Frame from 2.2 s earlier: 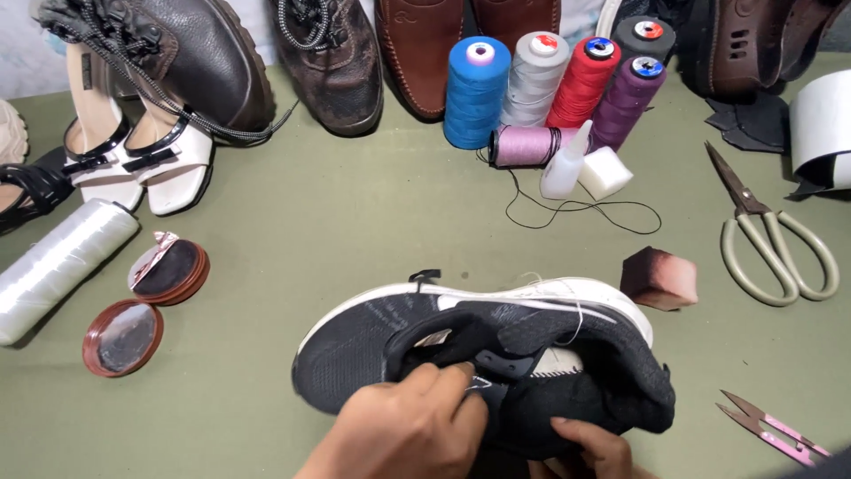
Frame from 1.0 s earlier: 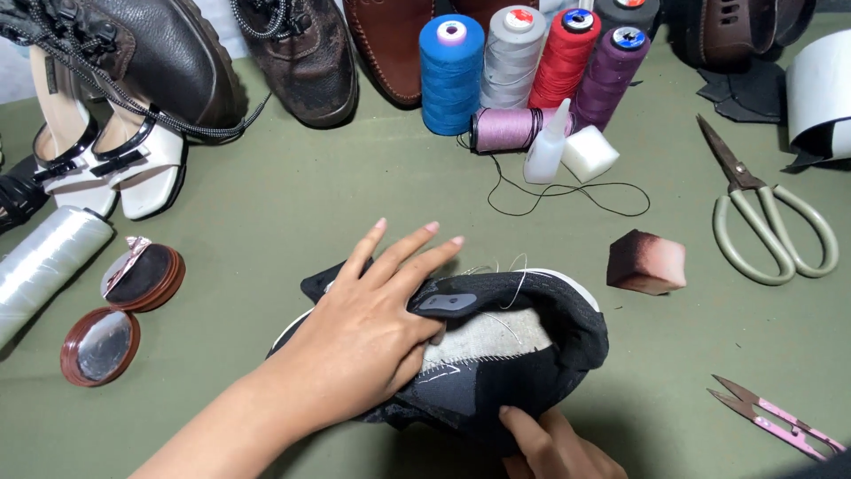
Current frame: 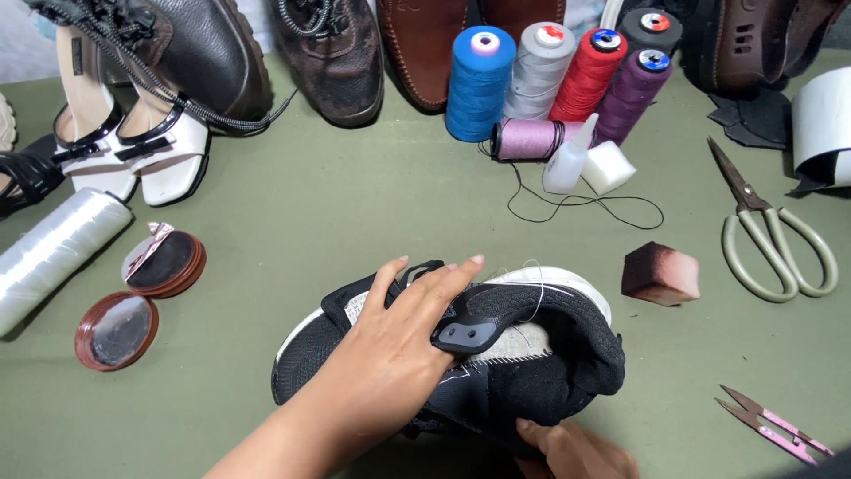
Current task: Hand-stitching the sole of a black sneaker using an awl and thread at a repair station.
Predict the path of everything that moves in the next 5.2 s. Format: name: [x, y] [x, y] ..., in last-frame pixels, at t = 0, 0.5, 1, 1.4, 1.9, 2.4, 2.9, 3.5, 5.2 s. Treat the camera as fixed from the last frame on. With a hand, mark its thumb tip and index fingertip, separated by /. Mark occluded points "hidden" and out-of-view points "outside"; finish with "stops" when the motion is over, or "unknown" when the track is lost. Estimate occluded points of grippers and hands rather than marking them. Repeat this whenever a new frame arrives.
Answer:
black sneaker with white sole: [455, 349] [445, 346] [441, 344] [442, 343] [443, 348] [445, 345] [438, 343] [436, 340] [429, 339]
left hand: [459, 343]/[444, 353] [464, 335]/[433, 348] [457, 331]/[426, 347] [449, 325]/[434, 345] [452, 328]/[456, 327] [463, 333]/[439, 355] [447, 334]/[460, 321] [415, 317]/[401, 356] [402, 325]/[390, 360]
right hand: [512, 441]/[515, 408] [536, 445]/[521, 422] [528, 411]/[526, 417] [532, 406]/[530, 429] [521, 416]/[508, 419] [496, 427]/[507, 387] [500, 431]/[494, 345] [498, 416]/[490, 331] unknown

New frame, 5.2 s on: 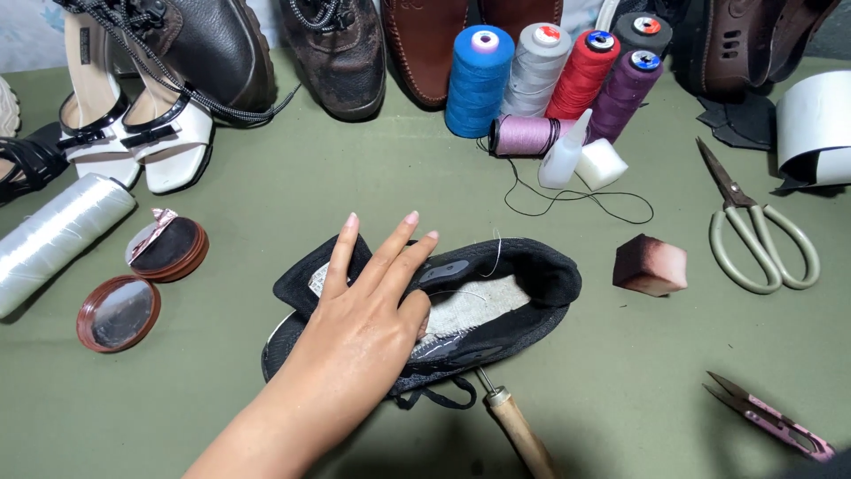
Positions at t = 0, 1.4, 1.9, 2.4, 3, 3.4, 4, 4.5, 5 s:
wooden-handled awl: [513, 423] [513, 423] [513, 423] [513, 423] [513, 420] [496, 409] [501, 422] [499, 422] [499, 396]
left hand: [407, 305]/[394, 339] [398, 305]/[392, 337] [396, 306]/[392, 335] [397, 305]/[393, 336] [402, 306]/[399, 330] [411, 305]/[398, 330] [398, 302]/[405, 321] [391, 318]/[383, 320] [438, 395]/[451, 312]

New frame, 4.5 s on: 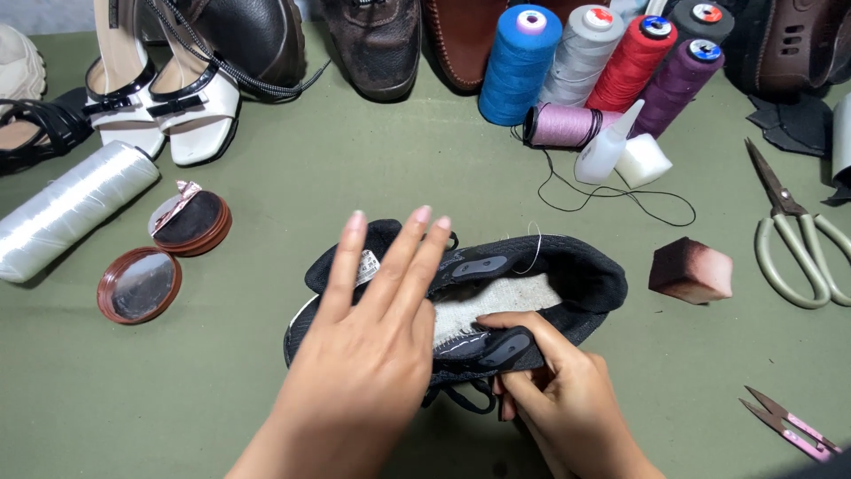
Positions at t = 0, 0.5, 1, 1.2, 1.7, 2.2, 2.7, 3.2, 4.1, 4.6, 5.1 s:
black sneaker with white sole: [459, 313] [458, 310] [463, 329] [464, 329] [453, 328] [460, 329] [459, 327] [464, 328] [458, 321] [456, 325] [456, 328]
wooden-handled awl: [532, 428] [534, 400] [548, 417] [551, 419] [535, 420] [540, 450] hidden hidden hidden hidden hidden
left hand: [423, 312]/[411, 313] [457, 392]/[478, 309] [472, 356]/[456, 392] [465, 360]/[458, 380] [467, 354]/[463, 355] [435, 376]/[430, 370] [414, 349]/[431, 347] [428, 357]/[436, 358] [445, 319]/[446, 337] [442, 331]/[448, 343] [453, 320]/[453, 334]
right hand: [515, 379]/[480, 332] [501, 386]/[533, 300] [509, 413]/[547, 329] [508, 411]/[558, 343] [503, 422]/[523, 382] [535, 432]/[521, 407] [519, 410]/[526, 395] [534, 401]/[528, 399] [520, 412]/[513, 369] [527, 419]/[514, 398] [531, 429]/[510, 407]

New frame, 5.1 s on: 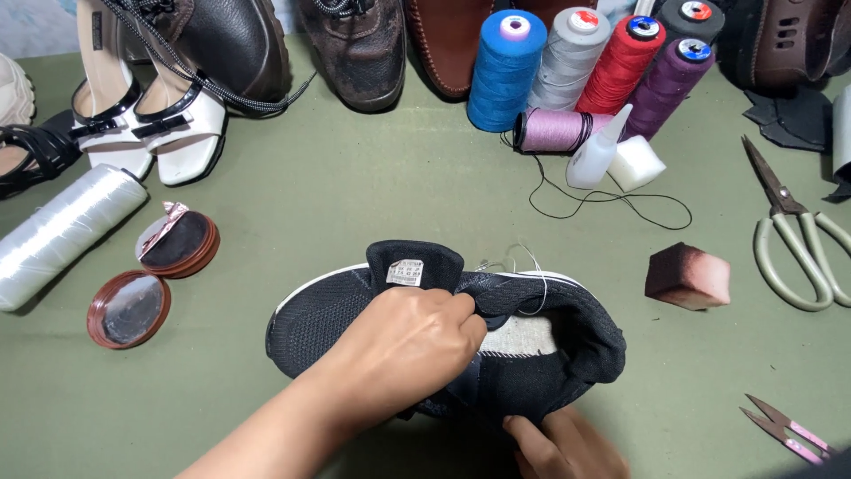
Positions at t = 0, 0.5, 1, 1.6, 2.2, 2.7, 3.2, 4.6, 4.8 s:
black sneaker with white sole: [452, 338] [448, 333] [450, 343] [450, 335] [451, 316] [453, 305] [450, 302] [458, 311] [462, 307]
wooden-handled awl: hidden hidden hidden hidden [519, 429] [512, 410] [528, 425] [583, 364] [583, 364]
left hand: [446, 333]/[447, 347] [467, 336]/[460, 348] [453, 360]/[431, 376] [449, 348]/[445, 357] [495, 418]/[466, 376] [456, 362]/[451, 343] [453, 354]/[464, 328] [469, 325]/[417, 315] [473, 323]/[420, 311]
right hand: [532, 438]/[510, 417] [518, 423]/[508, 394] [486, 437]/[505, 400] [488, 438]/[509, 377] [488, 411]/[570, 357] [503, 402]/[501, 376] [506, 422]/[513, 402] [638, 375]/[576, 351] [599, 375]/[578, 354]

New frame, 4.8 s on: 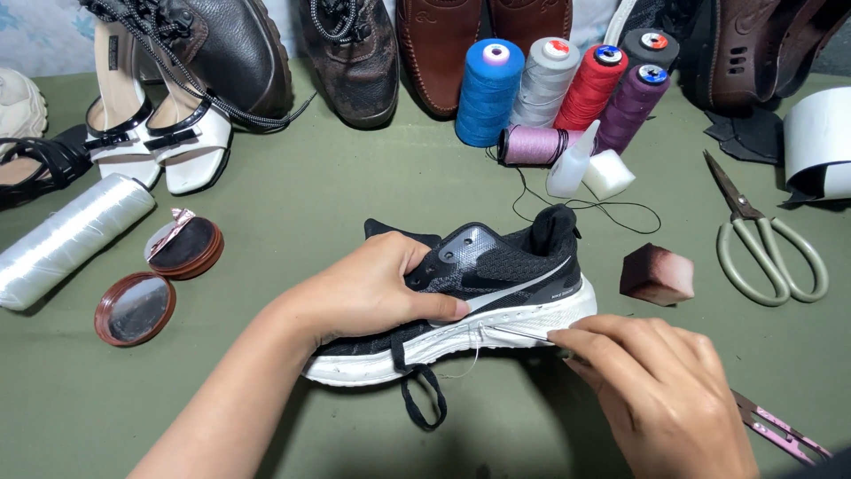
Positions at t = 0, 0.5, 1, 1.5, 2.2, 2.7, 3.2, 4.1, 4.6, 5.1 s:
wooden-handled awl: [565, 347] [560, 345] [552, 345] [549, 356] [544, 388] [535, 378] [526, 388] [527, 413] [529, 419] [652, 383]
white stitching thread: [473, 353] [475, 351] [476, 351] [491, 353] [492, 352] [491, 353] [484, 344] [491, 347] [491, 348] [499, 326]
left hand: [465, 313]/[416, 301] [465, 311]/[424, 303] [467, 314]/[423, 304] [470, 310]/[428, 301] [469, 309]/[429, 299] [470, 309]/[427, 300] [470, 309]/[431, 299] [470, 314]/[433, 303] [470, 316]/[440, 308] [465, 298]/[433, 295]
right hand: [580, 357]/[560, 338] [580, 359]/[558, 339] [559, 360]/[542, 338] [552, 367]/[539, 344] [542, 388]/[536, 370] [532, 383]/[523, 361] [524, 390]/[517, 372] [515, 403]/[515, 386] [518, 406]/[515, 390] [643, 373]/[649, 359]

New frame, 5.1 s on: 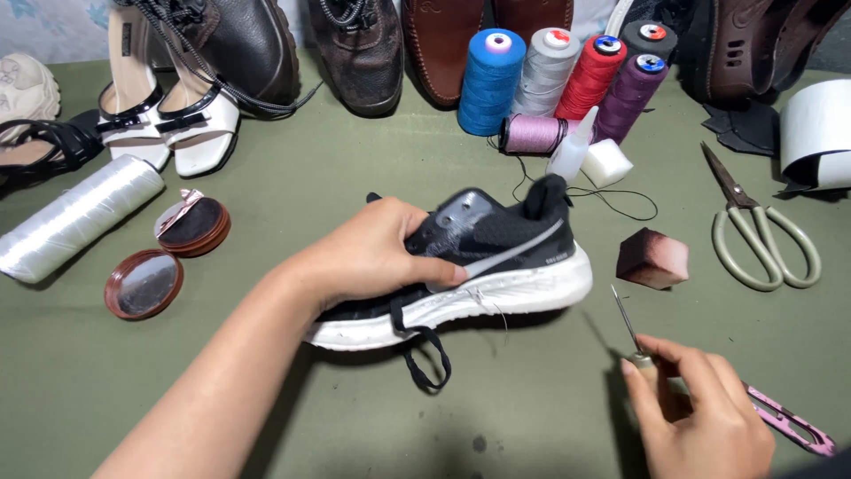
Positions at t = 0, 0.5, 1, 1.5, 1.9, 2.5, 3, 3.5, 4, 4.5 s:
black sneaker with white sole: [455, 266] [456, 279] [462, 312] [454, 318] [466, 324] [458, 323] [464, 319] [464, 319] [446, 275] [470, 153]
wooden-handled awl: [644, 363] [680, 389] [680, 389] [680, 389] [680, 389] [680, 389] [668, 382] [664, 377] [649, 375] [659, 371]
white stitching thread: [495, 306] [493, 331] [504, 334] [523, 357] [434, 337] [438, 339] [412, 325] [412, 325] [412, 325] [499, 241]
left hand: [463, 279]/[431, 275] [469, 300]/[441, 289] [461, 286]/[444, 298] [447, 352]/[446, 321] [414, 335]/[413, 358] [409, 345]/[408, 367] [439, 409]/[368, 311] [459, 359]/[447, 246] [421, 317]/[442, 296] [429, 222]/[403, 189]
right hand: [636, 357]/[643, 343] [498, 325]/[495, 337] [517, 335]/[519, 347] [544, 369]/[546, 376] [526, 361]/[530, 353] [519, 363]/[521, 350] [656, 386]/[684, 359] [655, 413]/[680, 370] [641, 407]/[664, 367] [621, 391]/[654, 318]

